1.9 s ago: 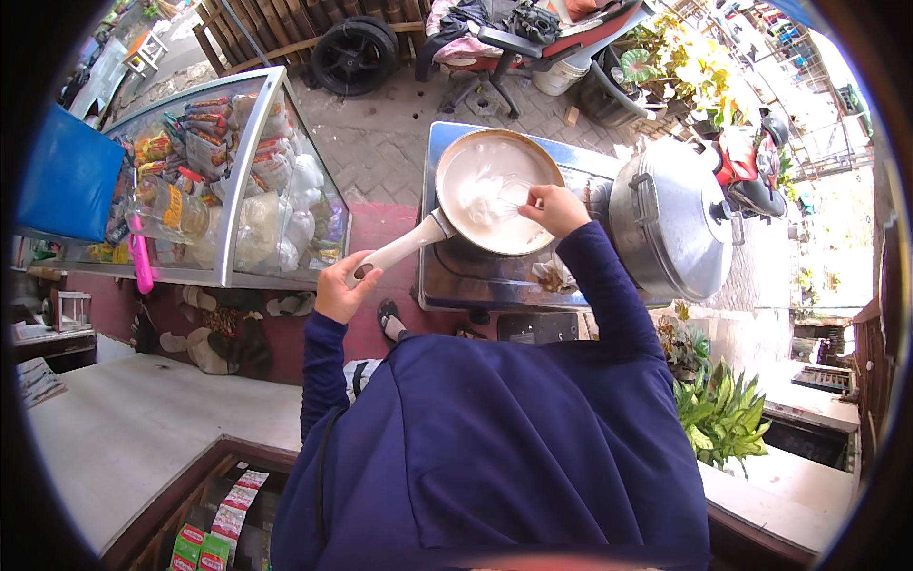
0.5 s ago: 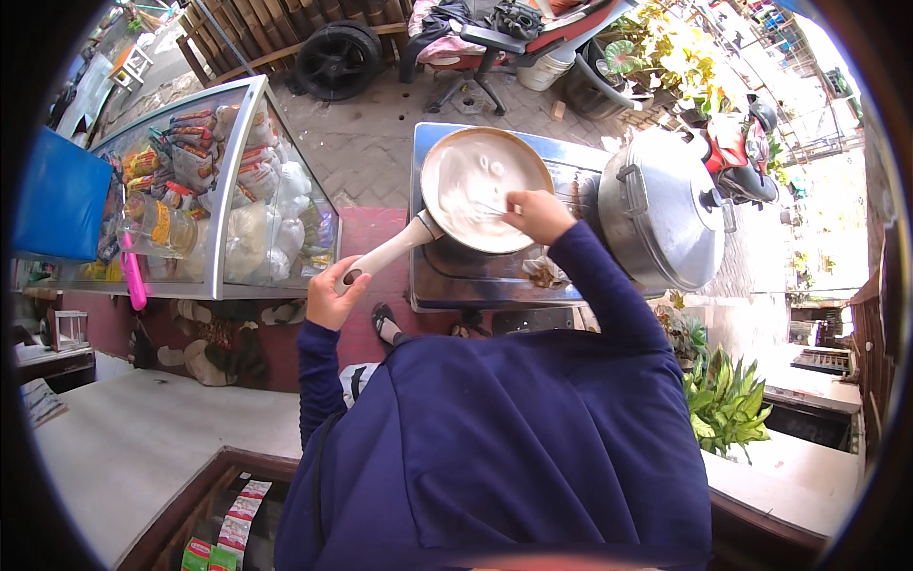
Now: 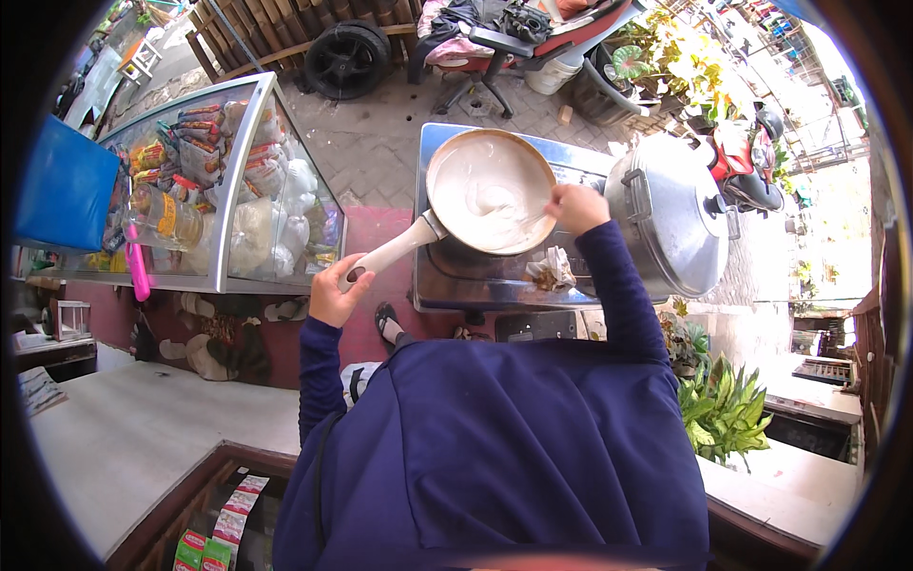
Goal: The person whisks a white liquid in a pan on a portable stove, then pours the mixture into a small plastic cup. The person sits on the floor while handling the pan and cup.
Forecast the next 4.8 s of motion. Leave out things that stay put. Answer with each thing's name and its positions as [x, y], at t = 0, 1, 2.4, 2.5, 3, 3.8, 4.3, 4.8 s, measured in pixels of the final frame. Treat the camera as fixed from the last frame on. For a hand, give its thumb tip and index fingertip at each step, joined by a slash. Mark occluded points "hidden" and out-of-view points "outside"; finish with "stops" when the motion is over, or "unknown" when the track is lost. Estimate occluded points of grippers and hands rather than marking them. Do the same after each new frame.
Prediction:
metal wire whisk: [529, 220] [527, 196] [487, 198] [488, 172] [506, 184] [545, 186] [535, 228] [538, 228]
left hand: [371, 275]/[363, 257] [373, 275]/[364, 257] [373, 275]/[365, 257] [373, 273]/[364, 255] [373, 275]/[364, 255] [370, 272]/[360, 255] [366, 270]/[355, 256] [354, 301]/[343, 288]
right hand: [542, 210]/[551, 207] [545, 193]/[556, 193] [506, 198]/[514, 200] [503, 172]/[512, 176] [515, 192]/[526, 192] [576, 212]/[585, 222] [558, 249]/[562, 254] [560, 251]/[565, 255]

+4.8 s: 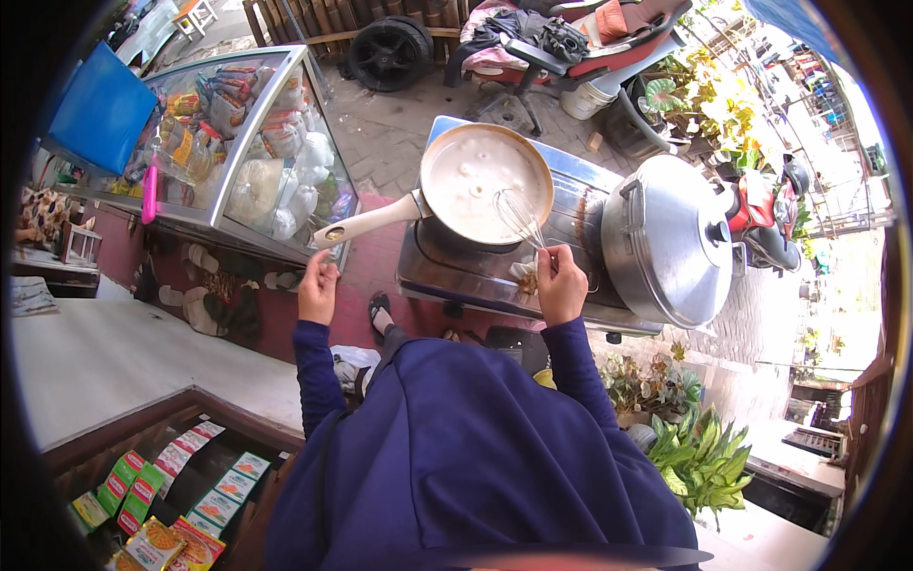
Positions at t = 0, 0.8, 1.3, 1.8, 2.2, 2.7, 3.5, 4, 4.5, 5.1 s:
metal wire whisk: [525, 224] [571, 185] [568, 187] [574, 180] [571, 180] [569, 182] [502, 226] [500, 225] [469, 215] [423, 173]
left hand: [336, 266]/[329, 254] [452, 313]/[449, 319] [454, 306]/[454, 315] [453, 306]/[451, 316] [454, 308]/[450, 317] [454, 309]/[442, 312] [444, 335]/[437, 333] [458, 322]/[455, 317] [452, 289]/[465, 284] [389, 235]/[391, 257]
right hand: [543, 251]/[549, 256] [606, 237]/[610, 235] [605, 230]/[611, 234] [608, 226]/[617, 219] [605, 225]/[613, 219] [601, 223]/[607, 217] [523, 250]/[527, 239] [519, 259]/[523, 252] [460, 264]/[469, 264] [375, 220]/[362, 226]

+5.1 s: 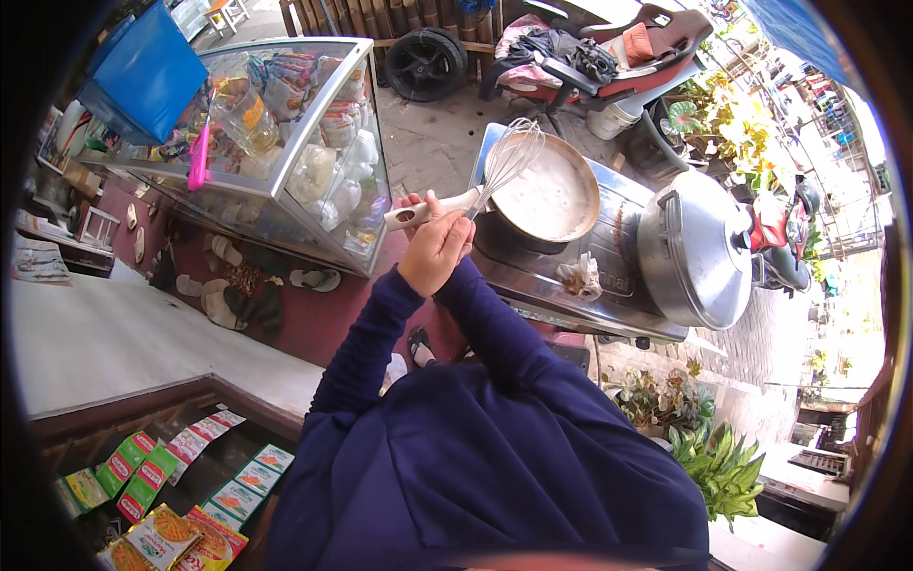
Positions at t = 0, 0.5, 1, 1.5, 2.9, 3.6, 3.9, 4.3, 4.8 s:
cream frying pan: [541, 188] [544, 185] [545, 183] [533, 172] [386, 495] [352, 510] [319, 505] [290, 520] [283, 530]
metal wire whisk: [502, 166] [524, 207] [538, 212] [518, 239] [436, 556] [382, 538] [350, 536] [317, 554] [306, 562]
left hand: [467, 219]/[464, 242] [501, 248]/[503, 259] [528, 252]/[529, 264] [518, 273]/[524, 280] [463, 560]/[470, 553] [438, 553]/[440, 542] [485, 528]/[471, 523] [458, 566]/[459, 560] [452, 550]/[455, 545]
right hand: [432, 214]/[419, 218] [475, 251]/[466, 260] [538, 274]/[539, 281] [563, 275]/[566, 283] [485, 501]/[486, 493] [434, 514]/[436, 509] [398, 519]/[400, 513] [368, 550]/[373, 546] [349, 562]/[353, 560]

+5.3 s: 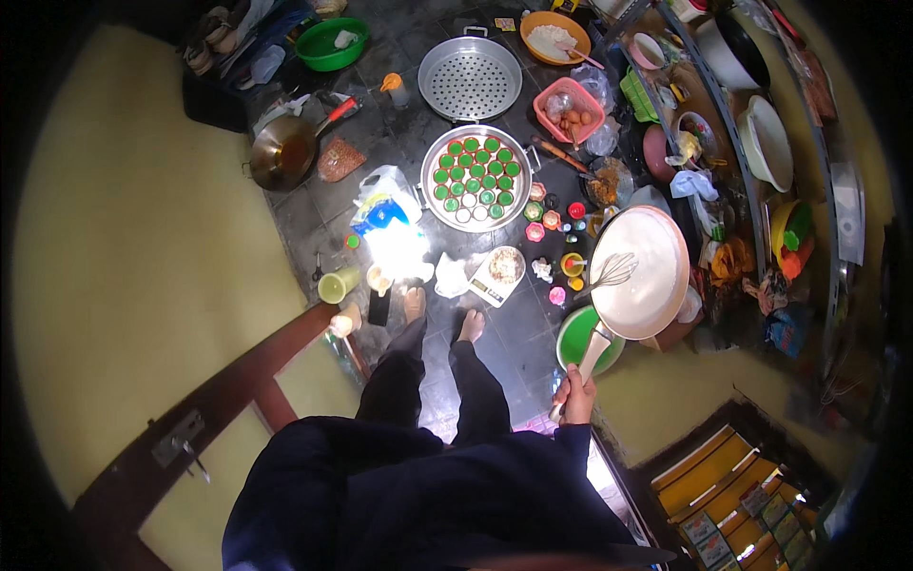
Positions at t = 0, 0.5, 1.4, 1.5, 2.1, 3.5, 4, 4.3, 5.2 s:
cream frying pan: [639, 276] [593, 215] [587, 213] [587, 214] [584, 210] [558, 246] [542, 288] [560, 309] [540, 305]
metal wire whisk: [611, 273] [574, 221] [576, 222] [577, 223] [572, 223] [546, 252] [530, 294] [548, 310] [532, 305]
translucent plastic cup: [398, 94] [398, 94] [391, 82] [390, 80] [382, 67] [420, 225] [450, 399] [449, 437] [415, 364]
orange plastic lid: [392, 81] [392, 81] [381, 70] [380, 68] [385, 84] hidden hidden [424, 429] [383, 369]
left hand: [450, 406]/[448, 407] [379, 131]/[375, 122] [383, 73]/[370, 69] [383, 71]/[370, 68] [385, 67]/[375, 58] [414, 228]/[411, 224] [427, 390]/[433, 392] [433, 426]/[435, 427] [392, 368]/[394, 365]
right hand: [572, 364]/[573, 375] [558, 295]/[559, 303] [561, 288]/[562, 294] [561, 288]/[561, 294] [554, 288]/[555, 293] [547, 318]/[550, 324] [540, 347]/[544, 351] [552, 355]/[557, 365] [542, 347]/[545, 346]

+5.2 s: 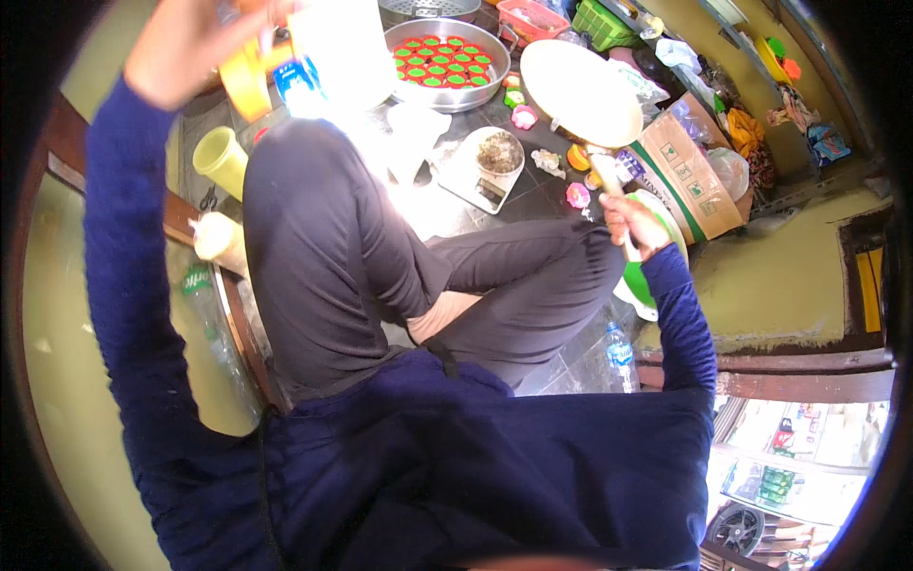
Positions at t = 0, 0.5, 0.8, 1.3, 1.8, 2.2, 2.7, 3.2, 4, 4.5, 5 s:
cream frying pan: [582, 96] [568, 121] [570, 141] [563, 153] [568, 155] stops
metal wire whisk: [562, 131] [544, 142] [542, 156] [534, 172] [542, 170] [543, 170] [541, 171] [544, 170] stops
translucent plastic cup: [342, 50] [471, 205] [463, 215] [463, 198] stops
orange plastic lid: [247, 79] [430, 234] [420, 243] [421, 236] [408, 201] [408, 179] [426, 176] [444, 196] [420, 118] [197, 77] [187, 143]
white digital kitchen scale: [485, 167] [485, 167] [485, 167] [485, 167] [485, 167] [485, 167] [485, 167] [490, 169] [457, 99] [242, 26] [201, 106]
left hand: [278, 22]/outside [469, 208]/[472, 212] [450, 231]/[452, 231] [442, 218]/[440, 213] [382, 182]/[377, 181] [369, 185]/[363, 184] [407, 172]/[400, 168] [452, 179]/[445, 175] [441, 85]/[436, 76] [194, 48]/[197, 49] [176, 136]/[179, 144]
right hand: [605, 198]/[607, 204] [566, 223]/[572, 233] [553, 235]/[557, 245] [541, 246]/[542, 254] [542, 248]/[543, 255] [542, 248]/[542, 255] [541, 249]/[542, 257] [541, 248]/[541, 255] [546, 247]/[549, 256] [549, 248]/[552, 258] [553, 250]/[553, 260]

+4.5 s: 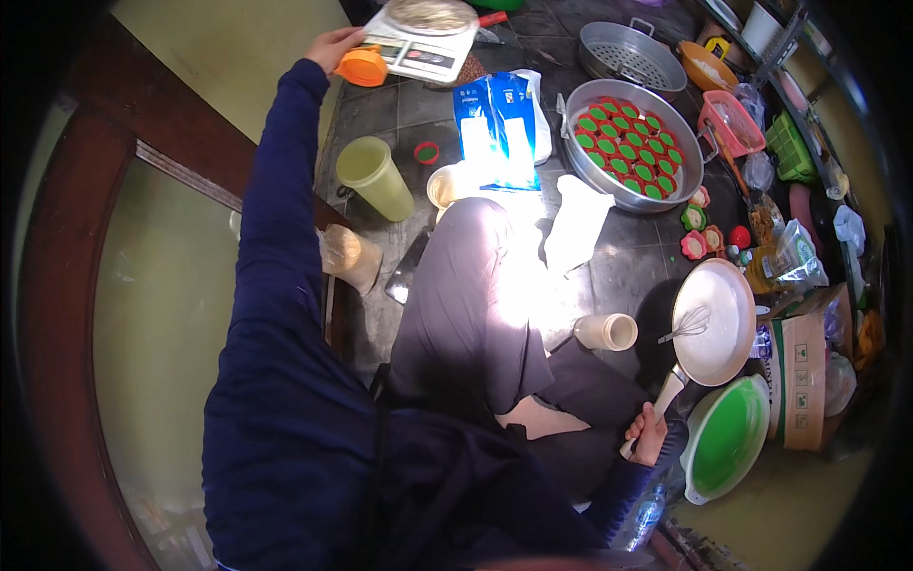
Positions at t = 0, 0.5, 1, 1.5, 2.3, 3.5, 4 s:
metal wire whisk: [688, 325] [687, 327] [686, 330] [688, 331] [681, 329] [674, 327] [667, 322]
orange plastic lid: [362, 67] [343, 115] [354, 151] [348, 133] [334, 85] [410, 272] [419, 283]
white digital kitchen scale: [422, 34] [365, 91] [368, 121] [376, 128] stops
left hand: [364, 31]/[368, 30] [333, 102]/[336, 110] [337, 135]/[337, 140] [353, 160]/[349, 172] [318, 49]/[322, 49] [413, 291]/[410, 289] [512, 309]/[517, 282]

